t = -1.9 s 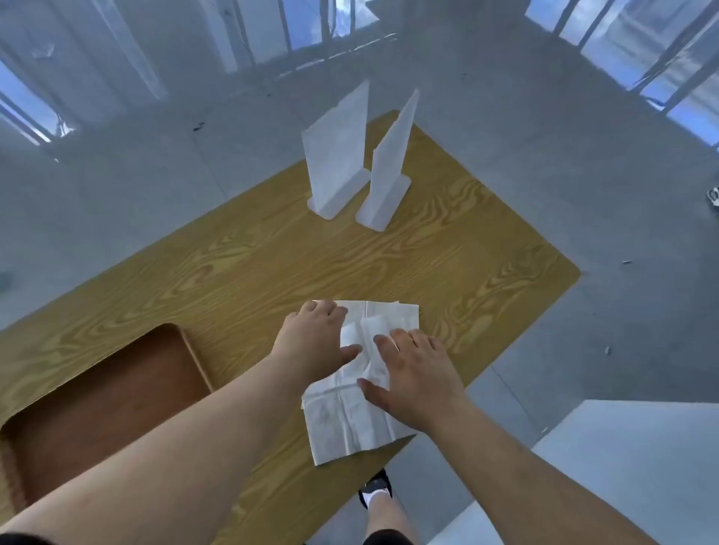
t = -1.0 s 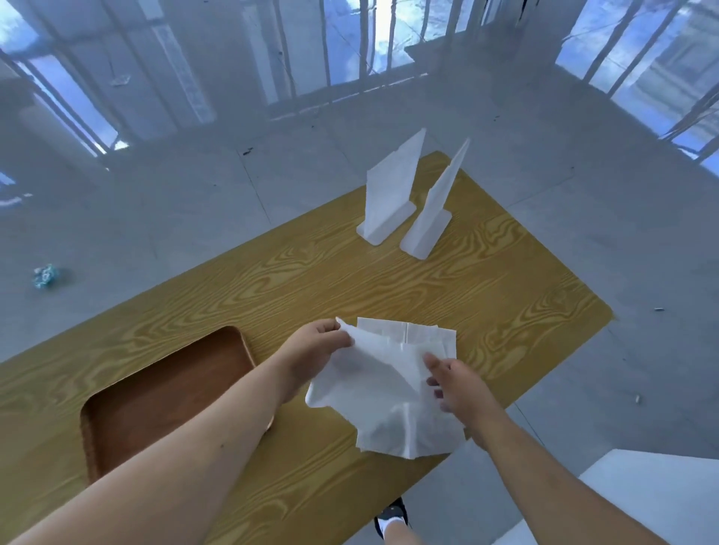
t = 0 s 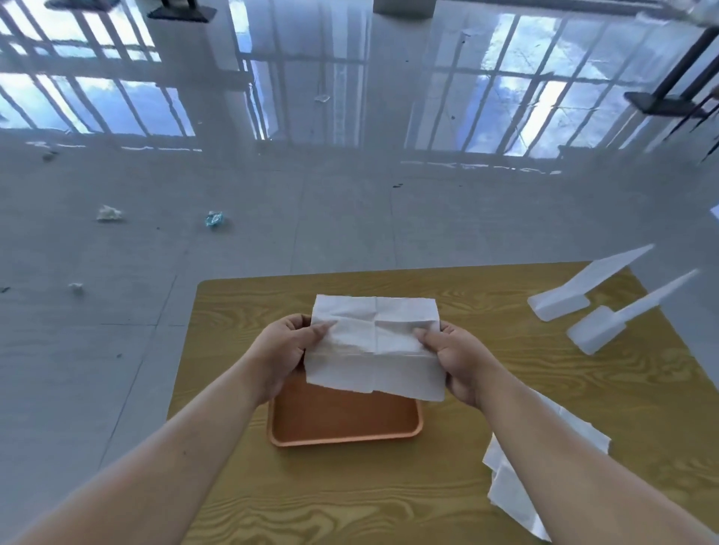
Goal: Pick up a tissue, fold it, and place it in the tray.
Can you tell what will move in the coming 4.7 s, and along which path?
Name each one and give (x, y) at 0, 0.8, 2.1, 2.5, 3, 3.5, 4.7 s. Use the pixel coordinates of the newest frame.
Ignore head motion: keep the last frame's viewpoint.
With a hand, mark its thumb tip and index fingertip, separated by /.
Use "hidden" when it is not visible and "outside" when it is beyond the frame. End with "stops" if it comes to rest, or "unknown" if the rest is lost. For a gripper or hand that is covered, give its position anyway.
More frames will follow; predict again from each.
white paper tissue: (374, 345) (389, 332) (373, 348) (362, 348) (366, 352) (372, 327) (349, 367)
left hand: (332, 324)/(331, 331) (330, 333)/(342, 327) (375, 351)/(378, 317) (357, 340)/(338, 313) (358, 332)/(356, 340) (349, 333)/(353, 326) (335, 378)/(320, 353)
right hand: (414, 332)/(406, 331) (431, 331)/(418, 321) (370, 331)/(361, 332) (374, 333)/(351, 329) (380, 354)/(368, 348) (389, 331)/(375, 326) (370, 378)/(371, 354)

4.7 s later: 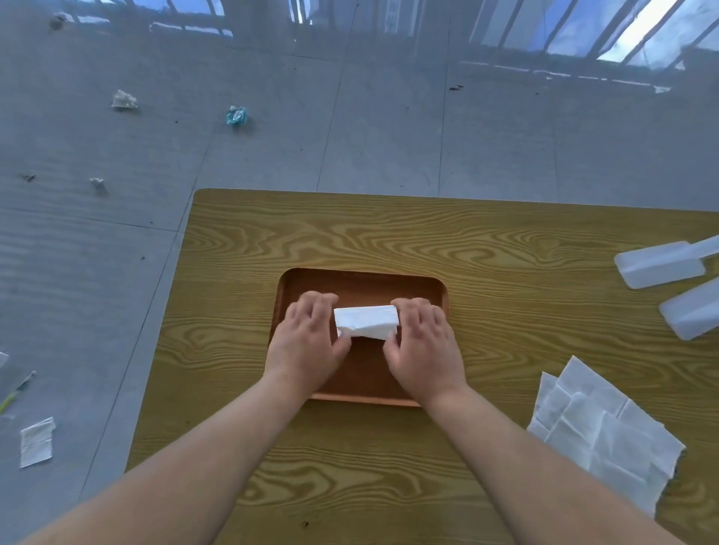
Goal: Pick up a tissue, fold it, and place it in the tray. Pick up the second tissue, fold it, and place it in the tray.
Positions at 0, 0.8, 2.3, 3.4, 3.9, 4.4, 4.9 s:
white paper tissue: (607, 447) (607, 447) (636, 480) (456, 320) (431, 311) (432, 315) (434, 320)
left hand: (348, 331)/(332, 298) (434, 354)/(434, 312) (683, 448)/(651, 435) (436, 315)/(442, 310) (413, 283)/(423, 268) (424, 327)/(423, 304) (438, 322)/(412, 276)
right hand: (391, 337)/(396, 308) (458, 369)/(459, 324) (647, 467)/(647, 455) (500, 298)/(491, 303) (448, 331)/(428, 311) (446, 328)/(435, 293) (456, 327)/(469, 247)

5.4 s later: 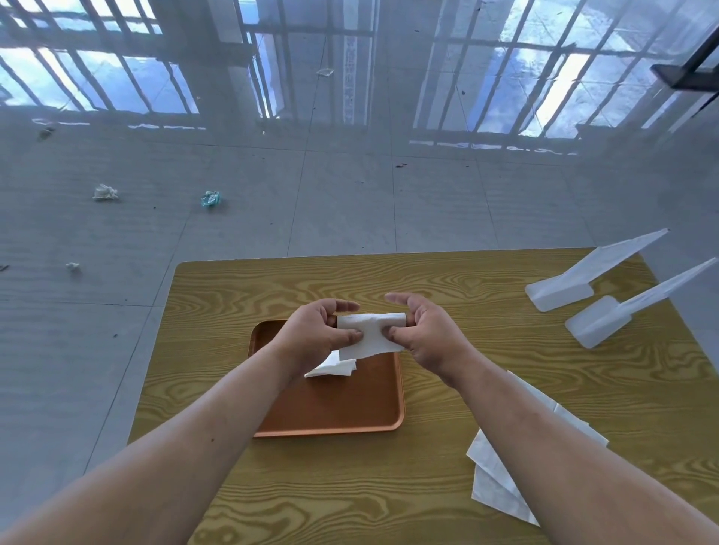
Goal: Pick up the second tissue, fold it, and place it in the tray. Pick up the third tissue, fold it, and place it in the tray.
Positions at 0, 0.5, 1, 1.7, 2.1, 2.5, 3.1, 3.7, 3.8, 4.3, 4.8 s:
white paper tissue: (371, 335) (371, 322) (369, 317) (342, 331) (328, 361) (328, 356) (334, 358) stops
white paper tissue: (555, 416) (555, 416) (555, 416) (555, 416) (555, 416) (555, 416) (555, 416) (555, 416) (555, 416) (555, 416) (633, 460)
left hand: (360, 341)/(356, 313) (358, 327)/(355, 313) (350, 307)/(353, 312) (320, 334)/(317, 322) (310, 363)/(298, 371) (326, 388)/(323, 351) (352, 377)/(348, 348) (525, 413)/(507, 391) (532, 409)/(512, 379) (573, 426)/(560, 399) (590, 426)/(574, 418)
right hand: (386, 332)/(386, 300) (386, 324)/(386, 320) (381, 310)/(372, 308) (360, 342)/(358, 329) (345, 358)/(350, 354) (337, 393)/(333, 356) (364, 383)/(360, 345) (549, 462)/(560, 433) (560, 473)/(571, 443) (568, 485)/(573, 453) (610, 462)/(615, 450)

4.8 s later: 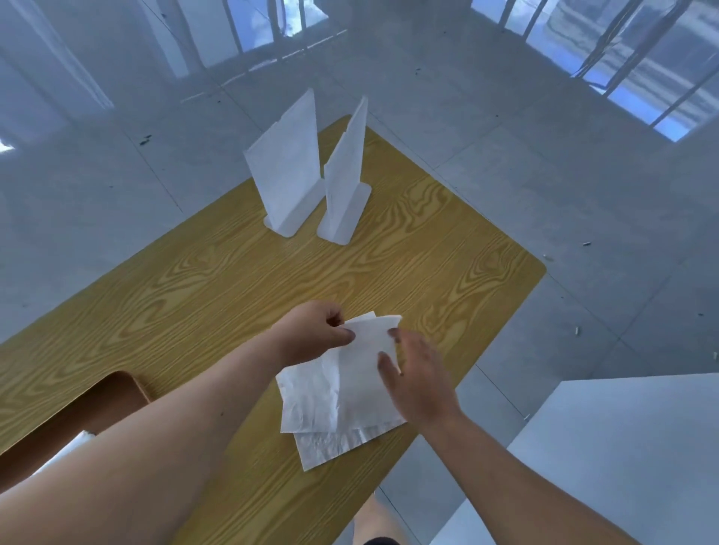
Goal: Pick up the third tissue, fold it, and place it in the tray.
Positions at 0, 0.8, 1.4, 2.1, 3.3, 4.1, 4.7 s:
white paper tissue: (343, 376) (85, 392) (39, 415) (17, 412) (11, 424) (35, 426) (100, 458)
left hand: (350, 336)/(334, 338) outside outside outside outside outside (13, 503)/(3, 517)
right hand: (381, 354)/(390, 333) (107, 388)/(125, 345) (69, 382)/(49, 386) outside outside outside (60, 463)/(66, 449)

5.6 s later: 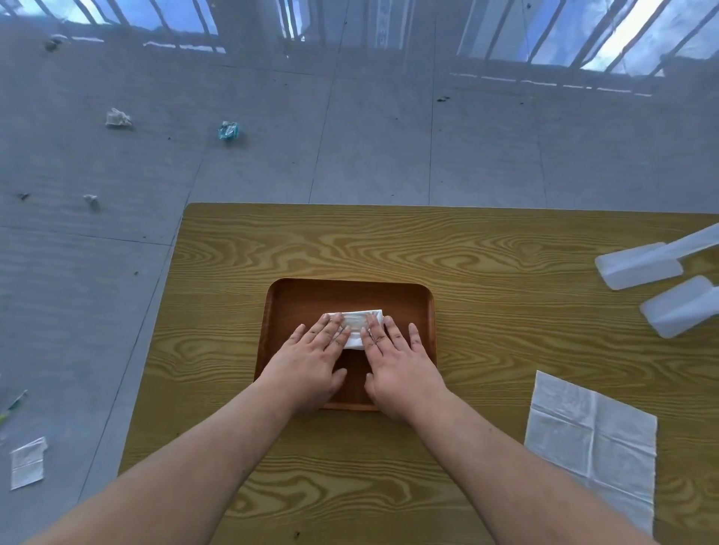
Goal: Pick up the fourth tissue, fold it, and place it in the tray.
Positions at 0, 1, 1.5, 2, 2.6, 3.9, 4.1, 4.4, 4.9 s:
white paper tissue: (591, 447) (591, 447) (603, 437) (605, 426) (518, 336) (391, 303) (385, 310) (376, 291) (363, 301)
left hand: (346, 364)/(346, 322) (599, 458)/(630, 428) (596, 423)/(587, 384) (578, 392)/(570, 386) (512, 284)/(472, 253) (373, 303)/(373, 295) (376, 289)/(380, 288) (351, 280)/(361, 279) (343, 303)/(344, 283)
right hand: (367, 369)/(364, 323) (623, 476)/(647, 436) (620, 468)/(626, 440) (653, 466)/(656, 470) (543, 355)/(554, 318) (417, 292)/(418, 288) (406, 289)/(394, 288) (400, 292)/(386, 284) (386, 309)/(379, 285)

